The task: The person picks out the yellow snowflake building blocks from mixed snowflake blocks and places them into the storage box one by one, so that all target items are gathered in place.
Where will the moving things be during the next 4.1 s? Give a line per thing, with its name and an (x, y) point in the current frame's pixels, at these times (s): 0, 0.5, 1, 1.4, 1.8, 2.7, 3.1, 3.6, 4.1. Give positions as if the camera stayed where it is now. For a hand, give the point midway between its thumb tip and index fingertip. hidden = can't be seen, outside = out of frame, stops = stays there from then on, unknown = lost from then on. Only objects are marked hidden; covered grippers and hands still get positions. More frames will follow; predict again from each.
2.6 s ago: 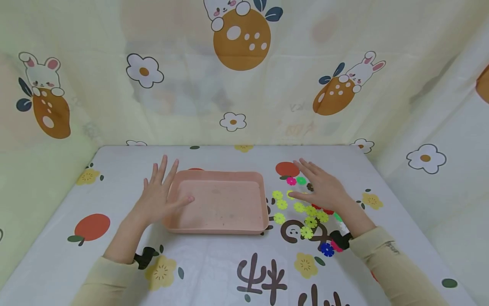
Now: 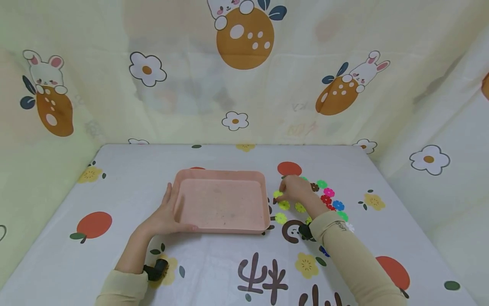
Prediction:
yellow snowflake block: (278, 196) (279, 196) (280, 192) (279, 186) (267, 183) (238, 187) (229, 189) (223, 190) (217, 191)
right hand: (285, 195) (286, 195) (287, 192) (285, 187) (273, 185) (246, 188) (238, 189) (232, 190) (228, 190)

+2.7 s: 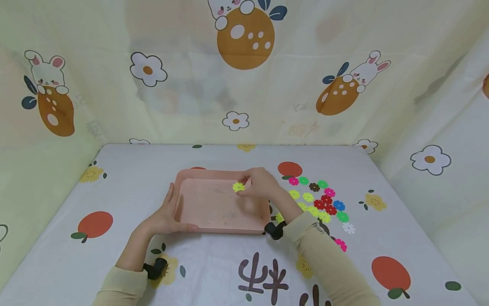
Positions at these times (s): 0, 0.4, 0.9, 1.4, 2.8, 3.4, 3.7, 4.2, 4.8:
yellow snowflake block: (238, 187) (230, 189) (223, 190) (217, 191) (212, 193) stops
right hand: (246, 188) (238, 189) (232, 190) (228, 190) (222, 188) (226, 183) (233, 183) (250, 182) (278, 187)

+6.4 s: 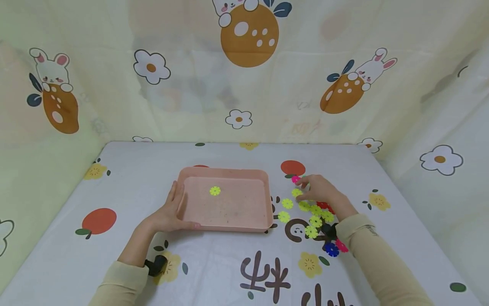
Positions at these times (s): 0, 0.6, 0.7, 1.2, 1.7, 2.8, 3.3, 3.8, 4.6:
yellow snowflake block: (296, 193) (297, 194) (297, 194) (297, 194) (299, 191) (266, 179) (249, 178) (232, 181) (225, 189)
right hand: (302, 191) (302, 194) (302, 194) (303, 196) (304, 192) (273, 181) (256, 180) (241, 183) (236, 189)

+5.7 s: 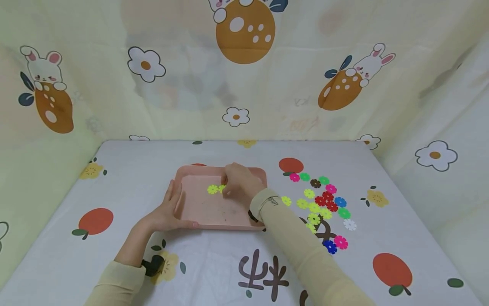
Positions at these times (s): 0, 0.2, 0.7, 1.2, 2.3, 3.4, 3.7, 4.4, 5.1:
right hand: (233, 187) (232, 187) (232, 181) (241, 182) (276, 184) (289, 195) (290, 198) stops

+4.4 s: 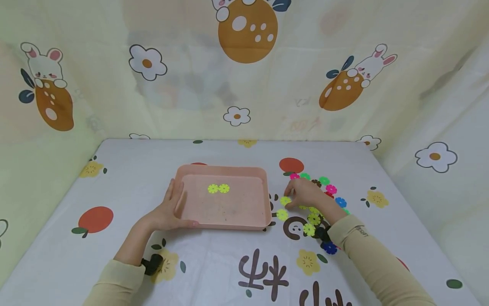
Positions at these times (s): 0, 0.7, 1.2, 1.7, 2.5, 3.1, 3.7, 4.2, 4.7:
yellow snowflake block: (286, 201) (286, 200) (287, 196) (282, 191) (265, 185) (252, 185) (241, 189) (240, 189) (237, 189)
right hand: (291, 201) (292, 201) (293, 198) (287, 191) (272, 187) (260, 187) (248, 190) stops

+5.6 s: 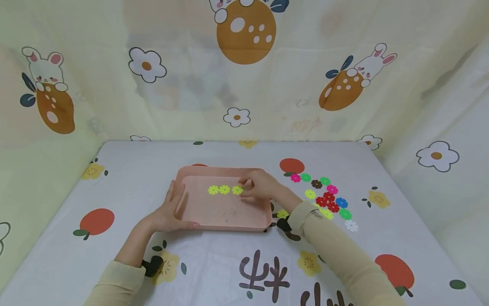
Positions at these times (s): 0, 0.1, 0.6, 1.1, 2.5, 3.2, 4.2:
right hand: (247, 189) (248, 189) (258, 190) (272, 194) (288, 212) (289, 216) (289, 218)

